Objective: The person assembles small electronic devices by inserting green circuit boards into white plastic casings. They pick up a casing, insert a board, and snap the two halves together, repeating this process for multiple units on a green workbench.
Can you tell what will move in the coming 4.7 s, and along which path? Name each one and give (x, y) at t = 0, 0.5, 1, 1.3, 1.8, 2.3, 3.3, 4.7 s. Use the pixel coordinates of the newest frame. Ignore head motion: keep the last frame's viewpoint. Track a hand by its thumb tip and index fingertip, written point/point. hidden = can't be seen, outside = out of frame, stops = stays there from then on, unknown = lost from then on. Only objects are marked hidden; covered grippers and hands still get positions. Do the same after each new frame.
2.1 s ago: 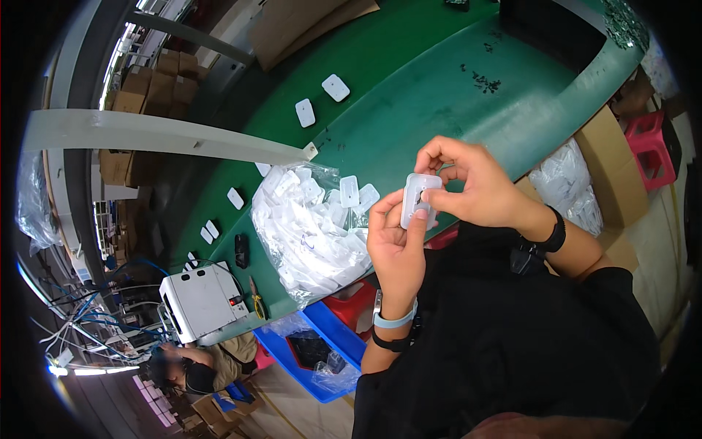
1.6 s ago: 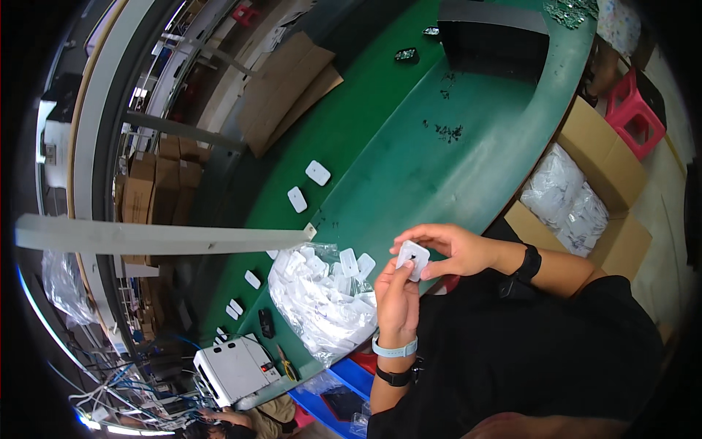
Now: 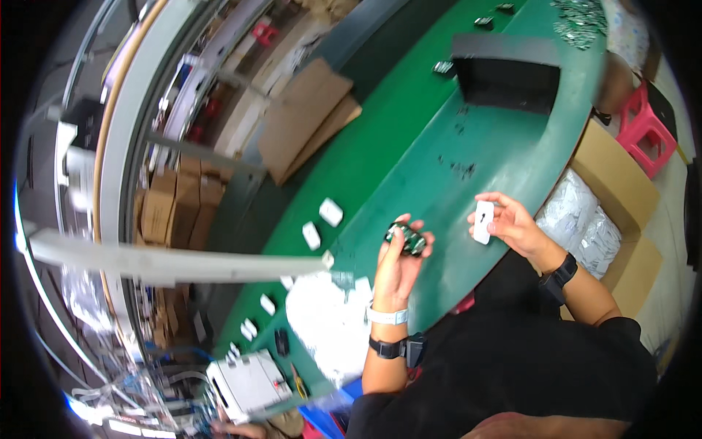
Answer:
white plastic cover: (483, 222) (413, 327) (410, 346) (403, 354) (365, 357) (350, 347) (324, 372) (332, 359)
black casing with circuit board: (406, 238) (406, 313) (411, 325) (409, 331) (387, 334) (377, 324) (358, 343) (370, 333)
small black button piece: (485, 216) (427, 296) hidden hidden hidden hidden hidden hidden
left hand: (393, 229)/(407, 216) (407, 314)/(401, 293) (423, 324)/(412, 302) (427, 331)/(410, 309) (410, 339)/(388, 320) (397, 333)/(379, 309) (372, 345)/(348, 333) (385, 348)/(361, 339)
right hand: (488, 226)/(477, 197) (433, 316)/(416, 277) (431, 338)/(411, 304) (434, 341)/(408, 312) (415, 342)/(397, 328) (406, 340)/(393, 326) (383, 342)/(365, 338) (399, 325)/(370, 326)

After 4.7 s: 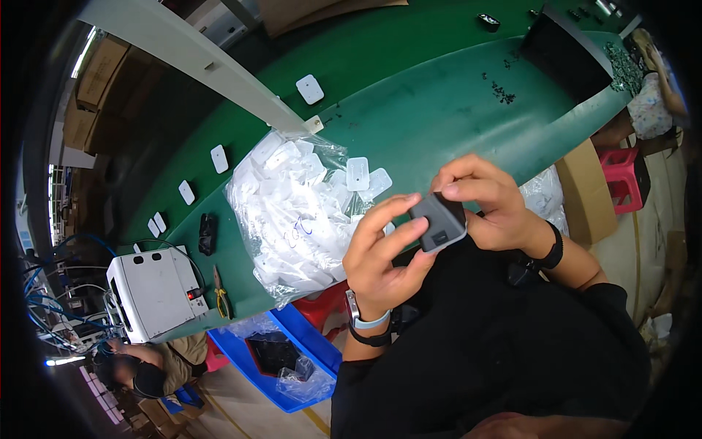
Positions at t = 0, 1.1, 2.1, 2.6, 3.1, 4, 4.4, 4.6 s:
white plastic cover: (441, 225) (427, 276) (377, 44) (377, 30) (389, 26) stops
black casing with circuit board: (430, 209) (432, 190) (386, 51) (383, 54) (382, 52) hidden hidden hidden
white plastic cover: hidden hidden hidden hidden hidden (361, 165) (357, 165) (377, 174)
left hand: (437, 240)/(419, 216) (430, 217)/(407, 197) (438, 225)/(438, 219) (438, 230)/(438, 226) (435, 227)/(435, 223) (375, 189)/(360, 172) (363, 185)/(356, 173) (376, 200)/(368, 179)
right hand: (448, 214)/(438, 197) (447, 209)/(444, 170) (375, 57)/(373, 42) (378, 57)/(374, 46) (374, 55)/(377, 39) (489, 206)/(488, 200) (517, 110)/(515, 111) (518, 86)/(518, 86)

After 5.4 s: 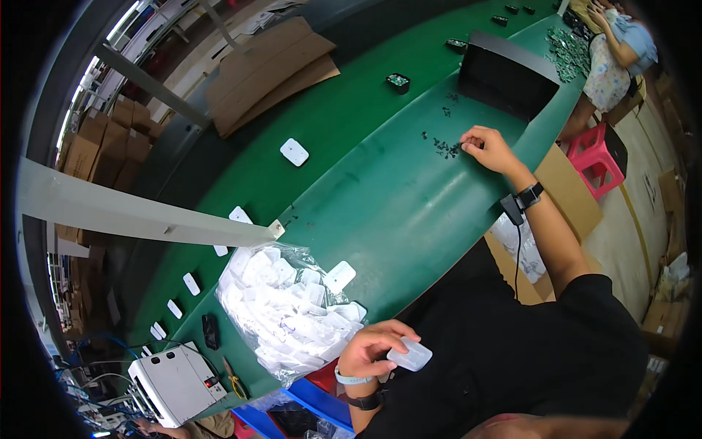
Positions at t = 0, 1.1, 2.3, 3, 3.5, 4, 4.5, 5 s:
white plastic cover: (410, 353) (430, 348) (383, 291) (383, 284) (384, 253) (374, 148) (291, 99) (285, 97)
black casing with circuit board: (398, 82) (398, 82) (398, 82) (398, 82) (398, 82) (398, 82) (384, 93) (328, 96)
small black button piece: hidden hidden (383, 285) (385, 274) (389, 249) (377, 145) (295, 99) (285, 105)
left hand: (395, 366)/(406, 352) (418, 363)/(430, 326) (369, 290)/(372, 258) (354, 278)/(382, 260) (388, 251)/(387, 237) (374, 145)/(379, 142) (294, 106)/(296, 98) (287, 111)/(288, 102)
right hand: (465, 147)/(464, 143) (457, 151)/(457, 148) (397, 281)/(395, 276) (393, 269)/(381, 253) (393, 245)/(388, 228) (396, 137)/(393, 123) (384, 107)/(386, 89) (340, 112)/(326, 97)

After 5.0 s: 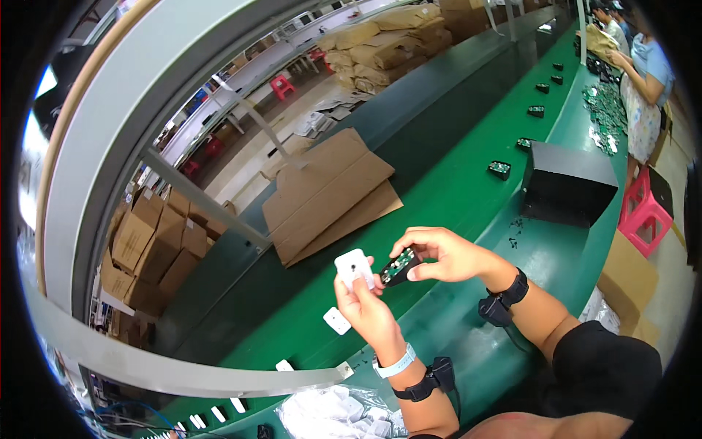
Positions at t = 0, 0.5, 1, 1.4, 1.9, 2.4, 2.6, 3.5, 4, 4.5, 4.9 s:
white plastic cover: (354, 270) (368, 261) (386, 249) (404, 247) (404, 244) (406, 248) (404, 255) (397, 282) stops
black casing with circuit board: (399, 267) (404, 260) (415, 248) (417, 243) (415, 241) (417, 234) (422, 247) hidden hidden hidden hidden
small black button piece: (353, 267) (367, 259) (383, 244) hidden hidden hidden hidden hidden hidden hidden hidden
left hand: (355, 273)/(356, 262) (367, 266)/(367, 251) (378, 259)/(376, 235) (405, 258)/(396, 237) (415, 258)/(402, 239) (414, 265)/(382, 246) (405, 261)/(374, 247) (397, 252)/(390, 246) (389, 255)/(381, 249) (432, 275)/(423, 268) (447, 370)/(444, 358)
right hand: (410, 275)/(396, 259) (408, 256)/(390, 233) (417, 245)/(410, 227) (422, 242)/(414, 222) (422, 241)/(411, 224) (417, 242)/(404, 230) (419, 252)/(410, 245) (495, 317)/(523, 241) (511, 331)/(513, 287) (570, 262)/(577, 209) (576, 239)/(578, 203)

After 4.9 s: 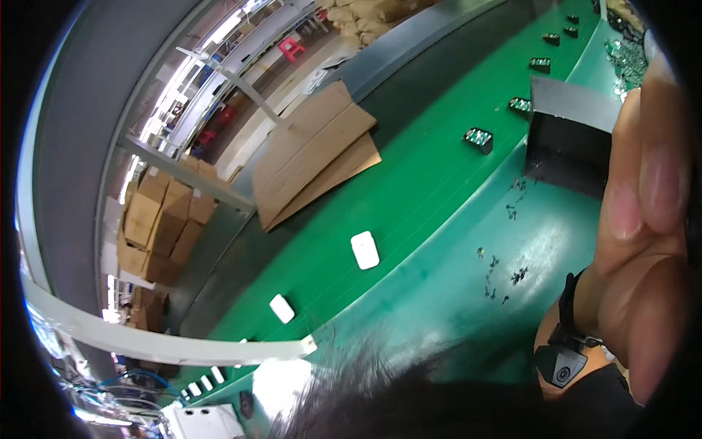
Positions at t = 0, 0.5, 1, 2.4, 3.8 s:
white plastic cover: hidden hidden hidden (344, 277) (317, 234)
left hand: (397, 370)/(390, 357) (393, 402)/(384, 391) (393, 415)/(384, 405) (363, 296)/(295, 240) (328, 251)/(287, 213)
right hand: (584, 235)/(592, 161) (618, 252)/(620, 201) (630, 196)/(615, 166) (462, 151)/(459, 144) (522, 210)/(524, 206)

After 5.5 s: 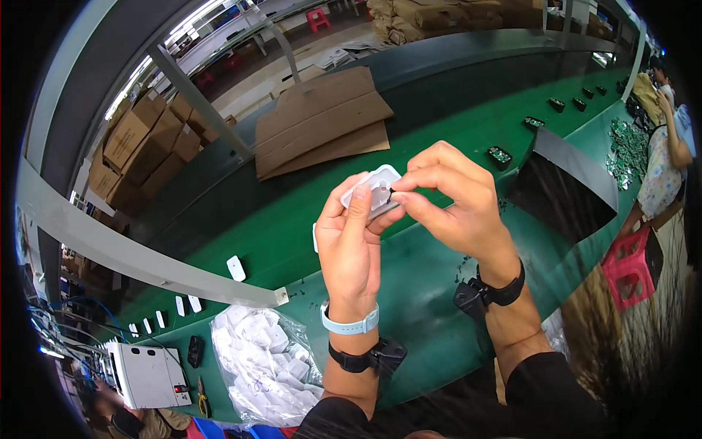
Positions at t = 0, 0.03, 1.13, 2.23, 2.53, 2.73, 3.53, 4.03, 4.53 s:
white plastic cover: (373, 192) (374, 192) (396, 195) (374, 178) (402, 185) (409, 187) (402, 183) (399, 181) (414, 187)
black casing with circuit board: hidden hidden hidden (416, 192) (423, 188) (424, 186) (416, 185) (416, 179) (405, 168)
small black button piece: (391, 191) (392, 191) (403, 197) (373, 171) (405, 177) hidden hidden hidden hidden
left hand: (352, 189)/(368, 176) (354, 189)/(370, 172) (397, 198)/(401, 185) (352, 179)/(377, 165) (390, 189)/(396, 165) (406, 196)/(407, 171) (413, 206)/(399, 170) (412, 205)/(393, 170) (396, 204)/(377, 173)
right hand: (404, 197)/(406, 184) (405, 196)/(407, 184) (409, 200)/(407, 180) (424, 180)/(422, 163) (430, 174)/(426, 161) (433, 176)/(428, 161) (424, 183)/(416, 160) (422, 182)/(414, 157) (417, 195)/(416, 149)

